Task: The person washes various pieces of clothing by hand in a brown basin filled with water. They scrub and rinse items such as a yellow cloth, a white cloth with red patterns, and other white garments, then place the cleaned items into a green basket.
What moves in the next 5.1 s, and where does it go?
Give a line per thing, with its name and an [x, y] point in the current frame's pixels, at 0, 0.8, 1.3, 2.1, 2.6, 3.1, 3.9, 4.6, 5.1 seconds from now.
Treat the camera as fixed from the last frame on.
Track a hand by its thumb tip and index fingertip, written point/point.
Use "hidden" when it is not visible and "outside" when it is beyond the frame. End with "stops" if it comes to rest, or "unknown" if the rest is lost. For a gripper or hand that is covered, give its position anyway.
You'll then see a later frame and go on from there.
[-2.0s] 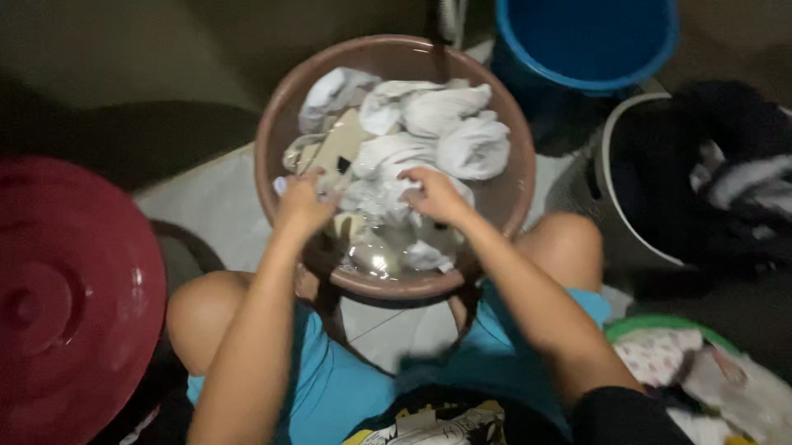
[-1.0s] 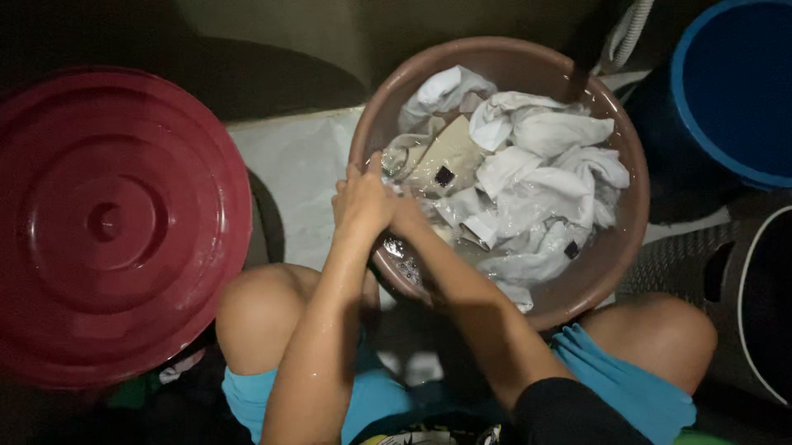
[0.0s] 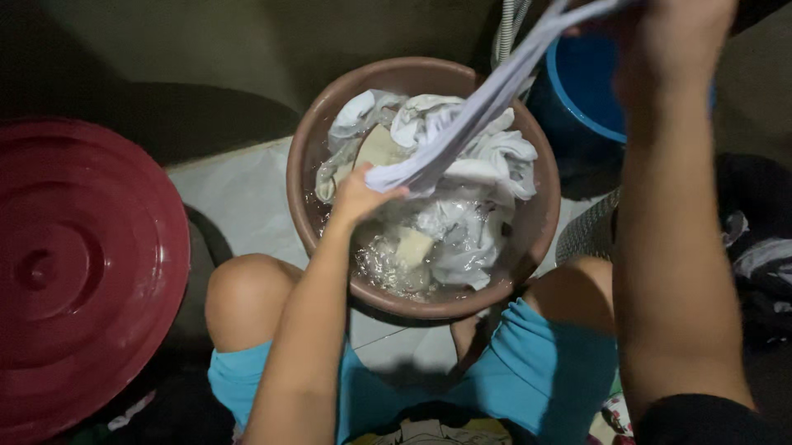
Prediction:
pale lavender garment: [476, 111] [422, 201] [423, 184] [422, 231] [465, 71] [421, 221] [468, 144] [436, 173] [429, 168]
left hand: [402, 192]/[383, 175] [384, 197]/[390, 165] [382, 151]/[375, 142] [387, 220]/[375, 218] [463, 40]/[461, 54] [418, 190]/[414, 177] [413, 162]/[405, 93] [398, 175]/[398, 157] [410, 153]/[421, 133]
right hand: outside [464, 181]/[455, 161] [475, 172]/[488, 171] [473, 214]/[467, 211] [483, 54]/[500, 42] [412, 248]/[413, 238] [550, 132]/[552, 110] [501, 148]/[468, 138] [458, 168]/[440, 160]

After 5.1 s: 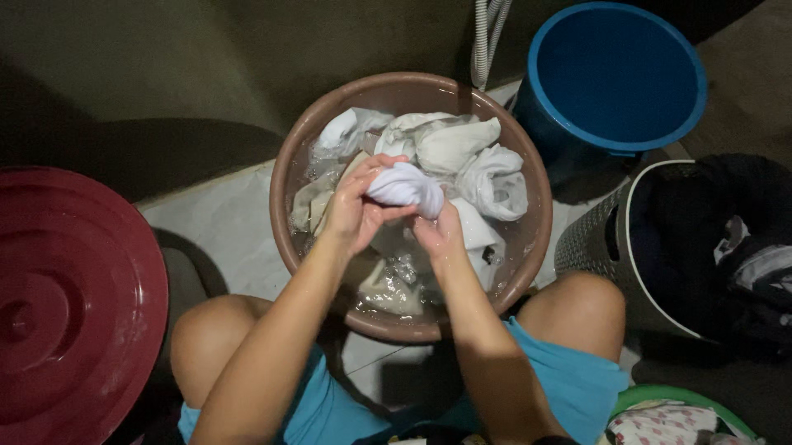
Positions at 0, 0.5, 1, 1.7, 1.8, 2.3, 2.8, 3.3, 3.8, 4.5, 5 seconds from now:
pale lavender garment: [406, 189] [430, 234] [432, 203] [406, 192] [417, 186] [442, 235] [436, 173] [396, 244] [446, 220] [455, 271] [447, 250]
left hand: [379, 179]/[389, 158] [444, 239]/[440, 227] [414, 179]/[412, 172] [404, 158]/[397, 140] [416, 189]/[408, 147] [451, 263]/[450, 244] [382, 132]/[400, 121] [423, 198]/[421, 197] [425, 195]/[434, 205] [459, 314]/[484, 283] [464, 303]/[496, 300]
right hand: [438, 184]/[420, 178] [441, 189]/[422, 187] [472, 163]/[458, 177] [442, 200]/[408, 191] [463, 188]/[428, 180] [475, 193]/[449, 183] [538, 132]/[502, 155] [370, 311]/[375, 303] [476, 183]/[476, 192] [434, 215]/[434, 243] [436, 198]/[428, 228]

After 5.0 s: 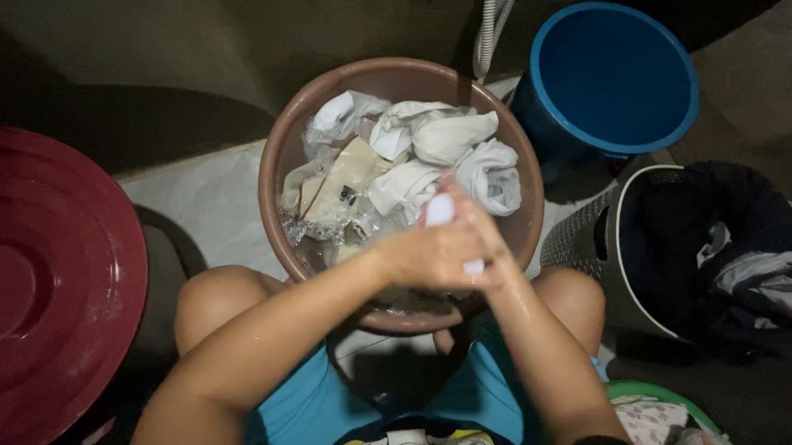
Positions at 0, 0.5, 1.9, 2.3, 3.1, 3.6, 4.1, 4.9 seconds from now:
pale lavender garment: [450, 230] [467, 156] [479, 186] outside outside outside outside outside
green basket of clothes: [666, 415] [666, 415] [666, 415] [666, 415] [666, 415] [666, 415] [666, 415] outside
left hand: [465, 285]/[498, 284] [420, 122]/[432, 105] [449, 135]/[460, 134] [738, 414]/[739, 398] outside outside outside [617, 419]/[578, 400]
right hand: [442, 176]/[432, 207] [601, 109]/[552, 146] [540, 184]/[543, 194] outside outside outside outside outside

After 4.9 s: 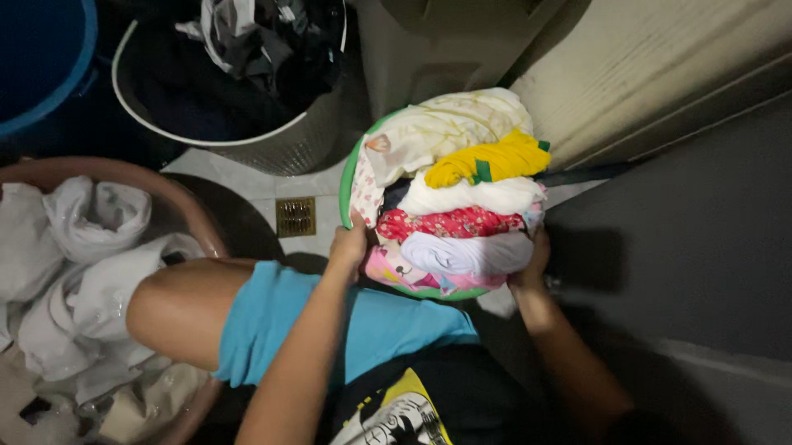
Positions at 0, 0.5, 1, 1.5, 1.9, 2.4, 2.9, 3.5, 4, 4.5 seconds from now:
white garment: [99, 218] [99, 218] [99, 218] [99, 218] [92, 220] outside outside [81, 331] outside [68, 352]
green basket of clothes: [445, 195] [430, 200] [250, 198] stops
left hand: [357, 211]/[350, 229] [331, 196]/[336, 210] [195, 206]/[180, 180] outside outside outside outside [17, 378]/outside outside [16, 418]/outside
right hand: [532, 226]/[522, 215] [485, 244]/[489, 233] [420, 201]/[416, 177] outside [8, 272]/[40, 231] outside outside [43, 333]/[42, 300] outside [48, 340]/[29, 320]

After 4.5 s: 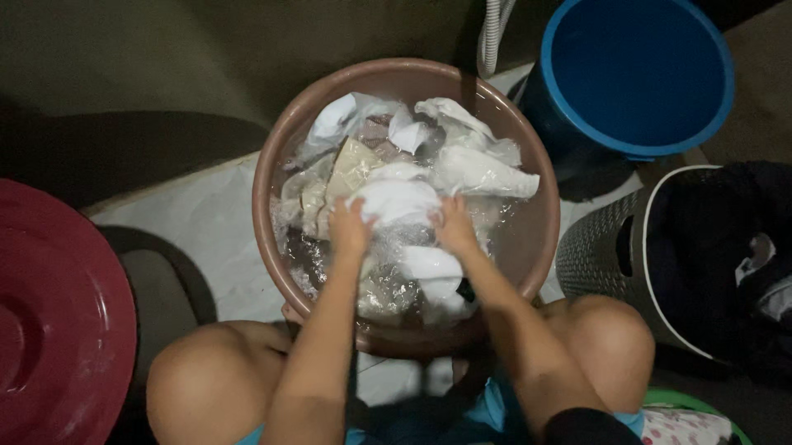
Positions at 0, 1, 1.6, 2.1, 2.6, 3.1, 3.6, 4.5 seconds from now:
white garment: [398, 204] [482, 73] [407, 211] [395, 131] [438, 170] [415, 197] [417, 157] [382, 168]
left hand: [375, 220]/[361, 202] outside [375, 156]/[354, 120] [430, 220]/[399, 148] [390, 189]/[406, 148] [405, 219]/[412, 190] [373, 169]/[390, 141] [322, 114]/[303, 105]
right hand: [432, 215]/[441, 193] outside [393, 246]/[389, 227] [390, 82]/[380, 95] [486, 149]/[507, 147] [416, 184]/[402, 167] [456, 166]/[443, 153] [450, 189]/[428, 171]

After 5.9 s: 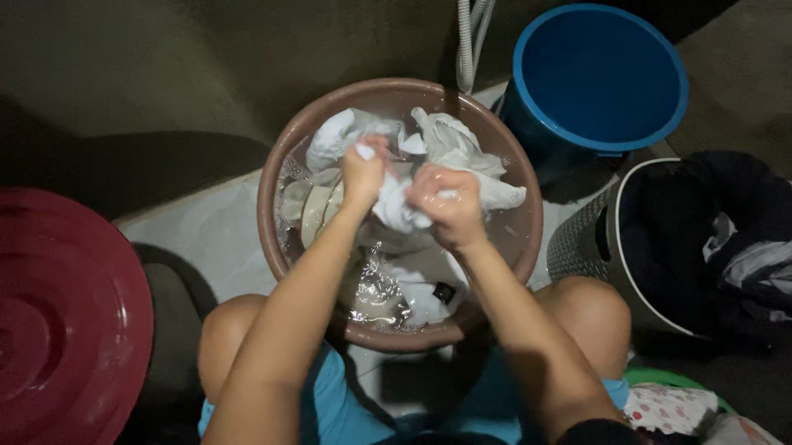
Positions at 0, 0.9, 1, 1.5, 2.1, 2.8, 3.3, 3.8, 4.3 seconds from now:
white garment: [398, 200] [419, 285] [428, 292] [417, 283] [429, 161] [401, 246] [405, 276] [414, 220] outside
left hand: [383, 147]/[388, 139] [435, 303]/[439, 306] [422, 335]/[448, 302] [450, 374]/[468, 375] [373, 108]/[376, 94] [425, 190]/[432, 184] [435, 233]/[442, 224] [411, 182]/[411, 189] [746, 394]/[740, 353]
right hand: [421, 198]/[426, 205] [393, 234]/[389, 259] [391, 238]/[392, 271] [400, 229]/[393, 257] [497, 125]/[517, 142] [366, 355]/[354, 347] [355, 354]/[348, 346] [388, 300]/[393, 290] outside

